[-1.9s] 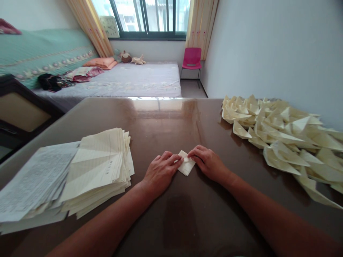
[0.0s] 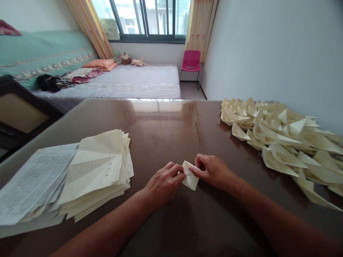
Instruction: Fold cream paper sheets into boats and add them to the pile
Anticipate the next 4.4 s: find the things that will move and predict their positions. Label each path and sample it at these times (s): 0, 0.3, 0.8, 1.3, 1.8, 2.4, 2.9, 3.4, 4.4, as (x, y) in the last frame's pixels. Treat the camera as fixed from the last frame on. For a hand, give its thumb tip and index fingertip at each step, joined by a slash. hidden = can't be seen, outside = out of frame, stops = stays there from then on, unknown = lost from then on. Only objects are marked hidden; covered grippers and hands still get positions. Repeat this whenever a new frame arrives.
cream folded paper boat: (190, 176) (186, 165) (183, 169) (184, 165) (184, 162) (183, 162) (182, 160) (183, 162) (184, 162)
left hand: (182, 179)/(185, 180) (183, 176)/(187, 172) (177, 169)/(181, 168) (180, 171)/(182, 171) (178, 163)/(180, 161) (178, 162)/(180, 157) (180, 172)/(183, 164) (173, 176)/(177, 165) (172, 173)/(175, 169)
right hand: (191, 168)/(199, 170) (193, 164)/(193, 164) (188, 174)/(183, 170) (190, 168)/(189, 169) (192, 161)/(190, 162) (189, 160)/(190, 160) (189, 168)/(183, 162) (197, 172)/(190, 165) (201, 173)/(195, 168)

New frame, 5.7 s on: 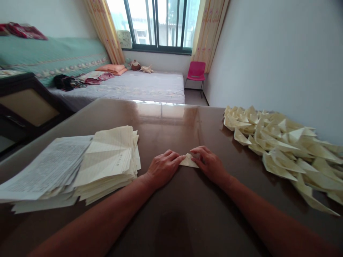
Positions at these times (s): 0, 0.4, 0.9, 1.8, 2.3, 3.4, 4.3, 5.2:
cream folded paper boat: (188, 161) (188, 163) (186, 164) (188, 158) (184, 164) (184, 168) stops
left hand: (180, 163)/(186, 158) (181, 164)/(183, 162) (183, 166)/(186, 162) (190, 164)/(190, 152) (180, 163)/(186, 155) (180, 168)/(178, 166) (184, 171)/(183, 171) (179, 177)/(183, 176)
right hand: (194, 159)/(191, 154) (189, 168)/(186, 158) (189, 166)/(185, 159) (191, 158)/(186, 153) (188, 163)/(185, 158) (191, 168)/(187, 167) (187, 171)/(183, 164) (188, 178)/(187, 176)

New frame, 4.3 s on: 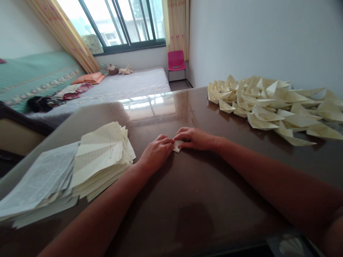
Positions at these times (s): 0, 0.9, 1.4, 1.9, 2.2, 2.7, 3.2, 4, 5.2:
left hand: (176, 148)/(176, 150) (173, 154)/(177, 153) (175, 151)/(176, 150) (174, 149)/(176, 147) (173, 147)/(174, 148) (173, 141)/(169, 145) (173, 141)/(168, 145) (172, 147)/(176, 147) (173, 147)/(177, 137)
right hand: (179, 147)/(174, 143) (181, 153)/(180, 152) (180, 153)/(179, 154) (183, 147)/(178, 145) (182, 145)/(180, 145) (177, 140)/(180, 141) (175, 140)/(181, 141) (178, 140)/(180, 139) (179, 145)/(183, 143)

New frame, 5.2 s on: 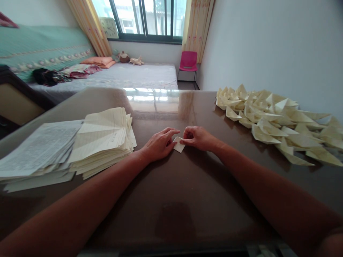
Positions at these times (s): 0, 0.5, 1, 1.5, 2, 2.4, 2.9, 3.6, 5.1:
cream folded paper boat: (179, 145) (179, 134) (179, 139) (179, 138) stops
left hand: (175, 143)/(181, 134) (174, 135)/(175, 134) (175, 142)/(176, 143) (175, 139)/(175, 141) (176, 137)/(173, 140) (176, 136)/(171, 139) (176, 136)/(171, 139) (176, 136)/(175, 138) (170, 140)/(173, 141)
right hand: (181, 142)/(185, 141) (179, 138)/(182, 134) (185, 140)/(183, 140) (184, 137)/(183, 138) (182, 136)/(184, 138) (180, 135)/(185, 138) (179, 134)/(185, 138) (179, 135)/(187, 137) (182, 138)/(181, 133)

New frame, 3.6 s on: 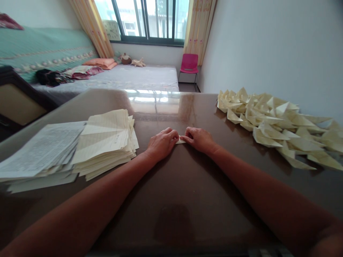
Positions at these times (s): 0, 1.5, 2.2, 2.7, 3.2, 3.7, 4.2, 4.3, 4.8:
cream folded paper boat: (181, 141) (181, 138) (181, 141) (180, 136) (180, 128) (181, 131) (180, 133) (179, 133) (179, 136)
left hand: (178, 138)/(177, 140) (172, 142)/(175, 143) (176, 139)/(177, 140) (174, 136)/(174, 136) (171, 132)/(168, 130) (173, 133)/(169, 133) (176, 136)/(172, 135) (178, 138)/(175, 136) (178, 139)/(176, 139)
right hand: (181, 137)/(189, 139) (184, 140)/(184, 135) (183, 140)/(184, 139) (186, 135)/(187, 134) (189, 128)/(192, 128) (184, 137)/(185, 125) (184, 135)/(185, 130) (183, 136)/(184, 131) (183, 140)/(183, 138)

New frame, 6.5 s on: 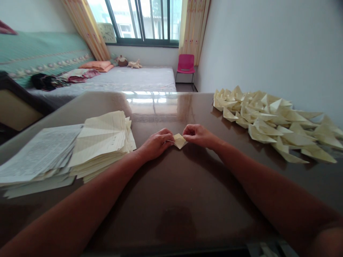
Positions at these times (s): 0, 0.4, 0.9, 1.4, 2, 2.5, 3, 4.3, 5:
cream folded paper boat: (180, 141) (180, 140) (181, 129) (240, 98) (257, 84) (258, 88) hidden hidden hidden
cream lined paper sheet: (100, 136) (100, 136) (100, 136) (100, 136) (100, 136) (100, 136) (100, 136) (103, 137) (189, 148)
left hand: (173, 143)/(174, 145) (173, 143)/(175, 144) (171, 138)/(174, 125) (171, 140)/(175, 132) (172, 139)/(175, 138) (172, 139)/(175, 140) (172, 143)/(177, 143) (94, 140)/(98, 142) (186, 189)/(191, 160)
right hand: (184, 138)/(185, 138) (181, 141)/(180, 140) (183, 130)/(182, 133) (237, 102)/(238, 104) (255, 85)/(260, 85) (253, 83)/(257, 86) (192, 133)/(192, 137) (195, 135)/(194, 137) (204, 168)/(200, 166)

